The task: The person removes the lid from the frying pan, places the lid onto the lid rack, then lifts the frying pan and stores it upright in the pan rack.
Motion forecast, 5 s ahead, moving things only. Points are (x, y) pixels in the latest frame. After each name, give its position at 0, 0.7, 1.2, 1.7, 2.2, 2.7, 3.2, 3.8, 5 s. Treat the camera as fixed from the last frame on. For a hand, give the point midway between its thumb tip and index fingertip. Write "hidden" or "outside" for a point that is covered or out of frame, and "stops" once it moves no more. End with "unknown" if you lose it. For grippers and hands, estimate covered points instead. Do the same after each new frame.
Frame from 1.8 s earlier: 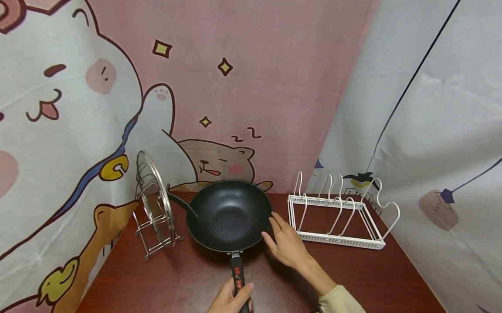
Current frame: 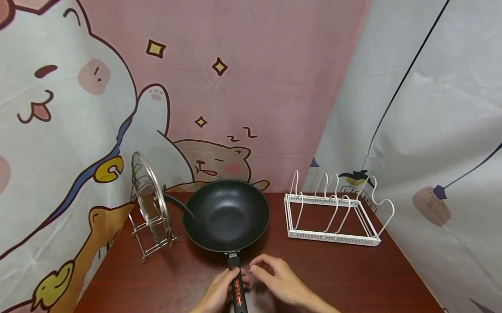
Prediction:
left hand: (248, 272) (250, 270) (250, 266) (248, 263) (248, 260) (247, 257) stops
right hand: (256, 269) (245, 291) (239, 297) (234, 302) (230, 305) (230, 306) (232, 303) (231, 299) (233, 299)

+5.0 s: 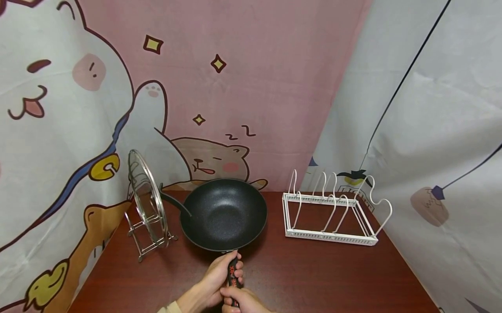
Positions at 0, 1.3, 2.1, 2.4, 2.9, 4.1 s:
black frying pan: (224, 217) (224, 217) (229, 214) (232, 213) (235, 211) (242, 205)
left hand: (244, 255) (245, 258) (250, 258) (253, 257) (255, 256) (262, 253)
right hand: (230, 299) (232, 301) (237, 303) (239, 302) (242, 302) (251, 304)

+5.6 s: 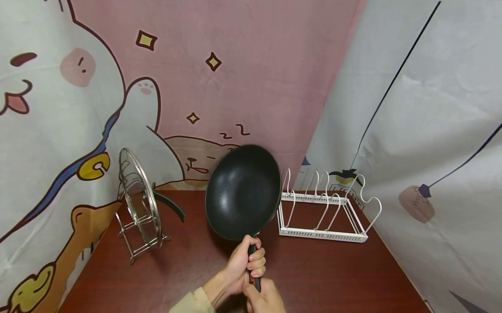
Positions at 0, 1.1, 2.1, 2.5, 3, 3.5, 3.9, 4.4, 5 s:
black frying pan: (244, 195) (249, 187) (255, 181) (260, 176) (270, 170) (279, 164) (286, 160) (295, 156) (307, 150)
left hand: (264, 246) (270, 241) (273, 238) (277, 236) (287, 230) (295, 227) (301, 225) (308, 223) (316, 221)
right hand: (252, 297) (260, 293) (265, 289) (268, 284) (278, 279) (286, 274) (292, 272) (296, 268) (307, 266)

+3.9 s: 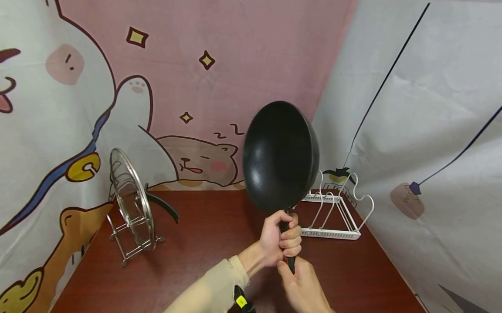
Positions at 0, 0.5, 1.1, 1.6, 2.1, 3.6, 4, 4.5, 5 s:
black frying pan: (281, 159) (289, 155) (301, 150) (310, 147) (319, 148) (318, 155) (317, 157) (316, 160) (313, 163)
left hand: (296, 224) (303, 222) (311, 220) (318, 218) (325, 220) (324, 220) (324, 220) (323, 221) (321, 223)
right hand: (287, 271) (292, 267) (302, 265) (308, 263) (315, 264) stops

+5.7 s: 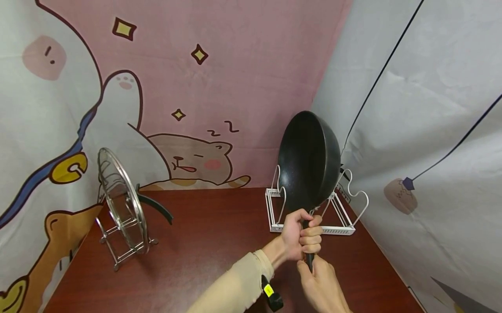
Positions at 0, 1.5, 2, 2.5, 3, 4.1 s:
black frying pan: (308, 165) (307, 170) (305, 171) (304, 172) (304, 174) (301, 178)
left hand: (317, 223) (314, 226) (312, 227) (311, 227) (310, 228) (308, 231)
right hand: (309, 268) (305, 268) (305, 270) (304, 271) (302, 272) (299, 274)

